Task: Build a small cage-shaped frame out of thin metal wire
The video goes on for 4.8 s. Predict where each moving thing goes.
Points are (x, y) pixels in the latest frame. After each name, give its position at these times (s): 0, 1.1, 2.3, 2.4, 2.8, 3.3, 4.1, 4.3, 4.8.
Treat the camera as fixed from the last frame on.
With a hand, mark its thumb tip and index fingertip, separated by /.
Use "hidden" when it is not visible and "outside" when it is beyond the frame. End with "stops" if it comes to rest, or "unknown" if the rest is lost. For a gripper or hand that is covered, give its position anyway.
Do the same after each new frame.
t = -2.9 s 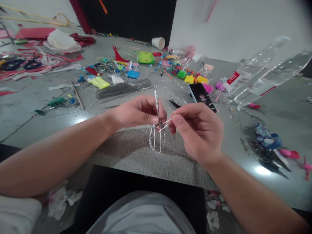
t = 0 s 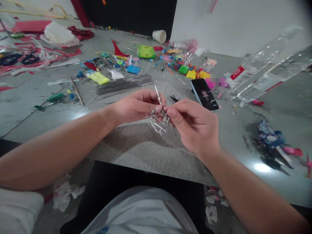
silver wire cage frame: (159, 119) (164, 115) (171, 102) (169, 101) (172, 101) (176, 101) (173, 98) (172, 97) (173, 100)
left hand: (164, 109)/(163, 109) (162, 104)/(160, 103) (168, 112)/(172, 105) (168, 112)/(171, 104) (167, 110)/(170, 103) unknown
right hand: (168, 114)/(165, 116) (176, 113)/(169, 112) (171, 104)/(171, 110) (171, 104)/(171, 110) (170, 104)/(180, 102) (169, 107)/(173, 103) (174, 107)/(175, 108) (179, 110)/(181, 111) (176, 108)/(179, 109)

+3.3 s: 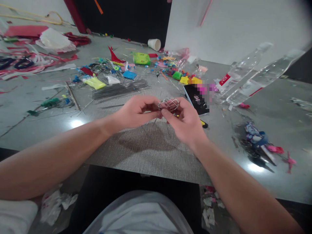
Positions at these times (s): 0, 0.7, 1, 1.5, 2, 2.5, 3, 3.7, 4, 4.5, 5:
silver wire cage frame: (169, 105) (165, 103) (165, 102) (166, 105) (167, 107) (166, 107) (168, 109) (170, 115) (170, 117) (169, 115) (161, 106)
right hand: (162, 111)/(167, 107) (167, 111)/(168, 112) (172, 114)/(174, 115) (169, 112)/(171, 113) (171, 109)/(177, 109) (170, 108)/(177, 109) (171, 109)/(177, 109) (167, 112)/(174, 113) (165, 113)/(172, 116) (165, 112)/(173, 114) (172, 99)/(170, 113)

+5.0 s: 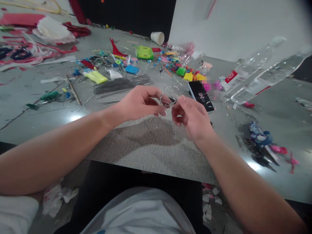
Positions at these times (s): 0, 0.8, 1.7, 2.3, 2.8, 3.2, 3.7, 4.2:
silver wire cage frame: (167, 102) (165, 99) (165, 101) (158, 97) (157, 97) (157, 99) (159, 100) (159, 102)
left hand: (167, 112)/(168, 104) (165, 111)/(166, 91) (167, 109)/(167, 103) (167, 101)/(161, 100) (165, 99)/(155, 99) (164, 100)/(153, 101) (167, 103)/(156, 101) (167, 105)/(160, 103)
right hand: (179, 95)/(175, 110) (163, 114)/(167, 120) (167, 118)/(171, 124) (169, 115)/(171, 120) (171, 109)/(166, 110) (175, 112)/(165, 114) (171, 110)/(167, 112) (166, 110)/(167, 112)

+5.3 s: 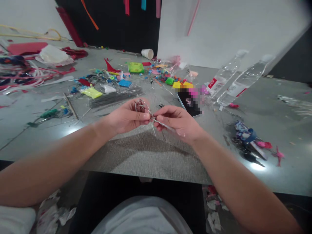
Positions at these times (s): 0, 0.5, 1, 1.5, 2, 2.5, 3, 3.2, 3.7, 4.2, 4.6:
left hand: (150, 117)/(147, 109) (151, 110)/(146, 106) (153, 111)/(146, 106) (154, 112)/(147, 109) (155, 111)/(147, 109) (156, 113)/(147, 108) (153, 114)/(148, 107) (153, 116)/(148, 108) (152, 109)/(145, 105) (152, 110)/(146, 105) (155, 118)/(150, 112)
right hand: (157, 118)/(156, 117) (155, 113)/(155, 111) (156, 111)/(155, 114) (155, 114)/(154, 116) (158, 117)/(157, 121) (161, 117)/(158, 119) (157, 116)/(160, 118) (158, 116)/(160, 114) (160, 115)/(158, 116) (161, 113)/(158, 115) (159, 122)/(159, 125)

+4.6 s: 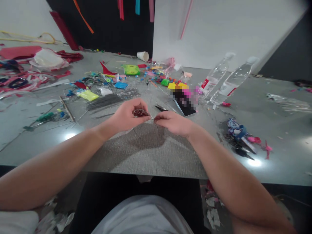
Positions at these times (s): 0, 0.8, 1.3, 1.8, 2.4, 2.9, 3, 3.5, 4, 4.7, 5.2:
silver wire cage frame: (142, 114) (141, 111) (141, 110) (140, 108) (139, 107) (141, 109) (141, 109) (142, 120) stops
left hand: (151, 118)/(146, 112) (149, 111)/(144, 108) (151, 113)/(144, 108) (150, 111)/(142, 106) (148, 108)/(141, 104) (149, 109)/(146, 109) (149, 109)/(146, 111) (148, 121)/(144, 127) (150, 124)/(146, 128) (147, 121)/(144, 124) (147, 123)/(142, 127)
right hand: (156, 121)/(155, 124) (155, 117)/(154, 118) (157, 114)/(157, 117) (157, 114)/(157, 115) (157, 106)/(161, 104) (154, 112)/(155, 111) (154, 112)/(156, 111) (155, 125)/(152, 125) (150, 130)/(156, 131) (150, 121)/(154, 127) (151, 130)/(152, 129)

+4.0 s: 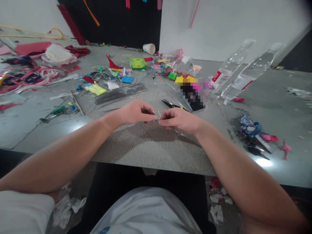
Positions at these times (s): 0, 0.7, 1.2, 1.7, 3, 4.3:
silver wire cage frame: (150, 114) (148, 111) (148, 112) (148, 111) (146, 107) (146, 108)
left hand: (157, 119)/(152, 123) (154, 116)/(150, 118) (154, 118)/(149, 122) (155, 115)/(149, 119) (152, 108)/(148, 113) (154, 111)/(150, 113)
right hand: (157, 124)/(163, 126) (157, 115)/(161, 121) (158, 124)/(159, 123) (160, 119)/(160, 122) (163, 113)/(164, 116) (162, 117)/(164, 118)

